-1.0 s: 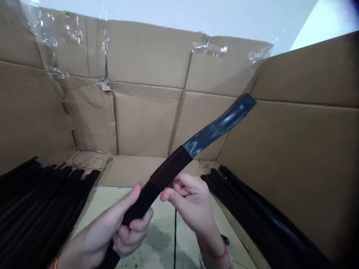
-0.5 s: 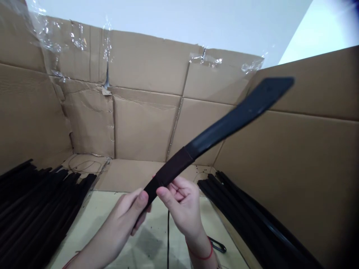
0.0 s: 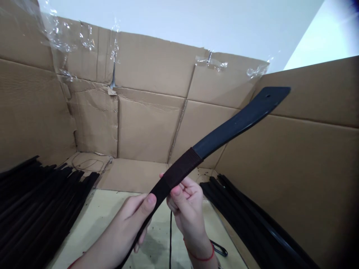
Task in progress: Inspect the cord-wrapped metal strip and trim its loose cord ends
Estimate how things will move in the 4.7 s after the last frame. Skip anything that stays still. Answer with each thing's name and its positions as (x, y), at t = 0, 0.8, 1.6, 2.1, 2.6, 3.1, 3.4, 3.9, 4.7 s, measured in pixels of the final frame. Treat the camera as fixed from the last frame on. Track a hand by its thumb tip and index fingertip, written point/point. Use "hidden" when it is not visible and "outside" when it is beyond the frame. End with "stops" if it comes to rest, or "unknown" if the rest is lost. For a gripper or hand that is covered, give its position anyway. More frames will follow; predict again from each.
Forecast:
cord-wrapped curved black strip: (178, 170) (178, 169) (168, 173) (178, 176) (169, 170) (176, 172) (174, 173) (169, 164) (177, 169)
dark brown cord: (171, 235) (173, 236) (174, 266) outside (166, 257) (167, 254) (167, 254) (165, 251) (165, 257)
left hand: (153, 193)/(145, 220) (157, 200)/(152, 212) (144, 188)/(135, 224) (158, 197)/(164, 209) (155, 190)/(145, 198) (154, 189)/(156, 209) (155, 199)/(152, 221) (147, 191)/(146, 201) (151, 194)/(145, 187)
right hand: (174, 187)/(165, 175) (167, 184)/(162, 181) (163, 190)/(159, 199) (159, 197)/(156, 191) (160, 179)/(153, 178) (159, 185)/(149, 180) (154, 189)/(150, 189) (158, 180)/(156, 182) (155, 183)/(152, 181)

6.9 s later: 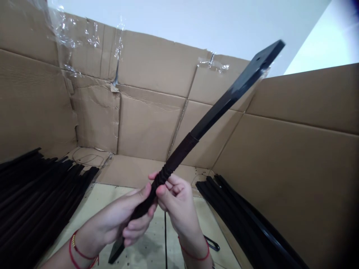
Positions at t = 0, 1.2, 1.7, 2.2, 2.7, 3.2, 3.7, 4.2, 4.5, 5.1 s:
cord-wrapped curved black strip: (177, 157) (169, 163) (164, 161) (142, 170) (132, 179) (156, 165) (166, 162) (177, 164) (162, 162) (173, 162)
dark brown cord: (166, 238) (176, 247) (165, 228) (152, 242) (147, 244) (156, 231) (160, 226) (170, 231) (165, 234) (162, 228)
left hand: (148, 183)/(151, 214) (153, 182)/(151, 212) (143, 181)/(137, 216) (137, 169)/(142, 171) (135, 175)/(132, 191) (148, 187)/(146, 189) (147, 179)/(144, 198) (150, 184)/(151, 206) (142, 177)/(145, 202) (147, 178)/(142, 197)
right hand: (152, 181)/(147, 174) (165, 172)/(164, 185) (155, 179)/(149, 174) (131, 189)/(133, 200) (126, 199)/(118, 208) (152, 170)/(142, 174) (154, 172)/(148, 171) (156, 176)/(157, 179) (150, 176)/(148, 186) (155, 174)/(148, 175)

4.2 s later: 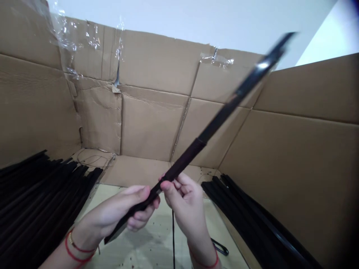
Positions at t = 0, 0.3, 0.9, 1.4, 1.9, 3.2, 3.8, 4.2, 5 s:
cord-wrapped curved black strip: (179, 164) (164, 163) (176, 163) (172, 157) (170, 157) (174, 159) (171, 152) (161, 152) (171, 164)
dark brown cord: (173, 237) (168, 239) (164, 233) (167, 235) (164, 234) (163, 235) (163, 236) (161, 241) (174, 231)
left hand: (152, 185)/(153, 208) (143, 179)/(148, 205) (149, 179)/(145, 198) (158, 192)/(155, 201) (155, 186)/(151, 197) (147, 174)/(152, 200) (155, 186)/(153, 203) (145, 177)/(142, 203) (148, 186)/(136, 228)
right hand: (158, 177)/(159, 180) (152, 177)/(150, 187) (156, 175)/(150, 177) (157, 174)/(153, 179) (152, 176)/(146, 177) (149, 173)/(148, 180) (148, 177)/(148, 184) (144, 178)/(144, 187) (170, 203)/(154, 184)

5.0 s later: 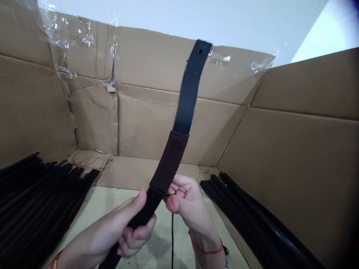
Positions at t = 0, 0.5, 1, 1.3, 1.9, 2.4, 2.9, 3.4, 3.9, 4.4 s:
cord-wrapped curved black strip: (169, 164) (170, 160) (179, 158) (176, 163) (167, 164) (161, 156) (167, 166) (171, 158) (168, 157) (164, 159)
dark brown cord: (172, 238) (165, 238) (164, 237) (171, 240) (160, 244) (162, 247) (164, 239) (162, 240) (160, 238) (163, 235)
left hand: (144, 188)/(133, 233) (151, 182)/(142, 203) (151, 183)/(157, 220) (154, 195)/(155, 225) (147, 182)/(151, 212) (148, 183)/(146, 194) (146, 188)/(147, 216) (148, 177)/(149, 202) (146, 182)/(147, 193) (152, 189)/(157, 205)
right hand: (167, 206)/(151, 186) (157, 176)/(148, 175) (162, 178)/(152, 173) (156, 180)/(149, 182) (148, 180)/(138, 178) (150, 175)/(150, 184) (147, 179)/(145, 187) (144, 180)/(140, 179) (145, 183)/(141, 177) (152, 180)/(143, 178)

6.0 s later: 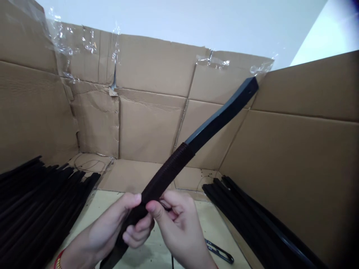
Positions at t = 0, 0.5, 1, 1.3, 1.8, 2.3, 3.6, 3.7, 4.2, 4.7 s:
cord-wrapped curved black strip: (167, 172) (169, 165) (165, 164) (162, 167) (163, 167) (168, 159) (158, 161) (158, 161) (170, 162) (156, 158)
dark brown cord: (172, 261) (169, 246) (172, 244) (168, 247) (166, 249) (166, 249) (159, 239) (157, 240) (161, 246) (164, 239)
left hand: (142, 193)/(136, 224) (146, 188)/(147, 223) (148, 183)/(153, 210) (148, 180)/(150, 205) (148, 184)/(146, 212) (151, 179)/(151, 194) (152, 193)/(156, 188) (153, 196)/(156, 189) (143, 176)/(142, 203) (152, 183)/(152, 206)
right hand: (143, 198)/(140, 210) (155, 192)/(146, 188) (152, 180)/(147, 185) (152, 183)/(143, 182) (152, 179)/(149, 187) (151, 176)/(148, 184) (150, 179)/(144, 186) (150, 178)/(142, 185) (149, 181)/(146, 196) (151, 177)/(148, 186)

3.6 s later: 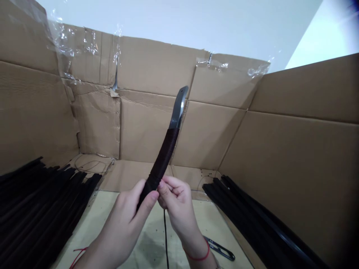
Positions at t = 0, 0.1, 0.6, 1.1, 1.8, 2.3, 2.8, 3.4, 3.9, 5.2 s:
cord-wrapped curved black strip: (162, 161) (161, 161) (174, 162) (160, 159) (131, 181) (132, 180) (160, 167) (173, 159) (166, 162) (160, 163)
dark brown cord: (165, 236) (164, 237) (169, 242) (171, 236) (153, 253) (155, 247) (165, 236) (169, 237) (171, 238) (172, 248)
left hand: (157, 192)/(160, 188) (158, 195)/(160, 189) (148, 176)/(147, 203) (156, 182)/(157, 205) (133, 167)/(140, 164) (122, 162)/(140, 168) (149, 175)/(155, 205) (150, 178)/(151, 210) (151, 184)/(156, 211) (146, 182)/(147, 220)
right hand: (156, 178)/(148, 185) (156, 178)/(146, 184) (155, 180)/(152, 195) (156, 177)/(153, 185) (130, 201)/(140, 218) (134, 194)/(135, 209) (155, 177)/(148, 182) (154, 183)/(153, 191) (162, 177)/(167, 202) (156, 183)/(155, 201)

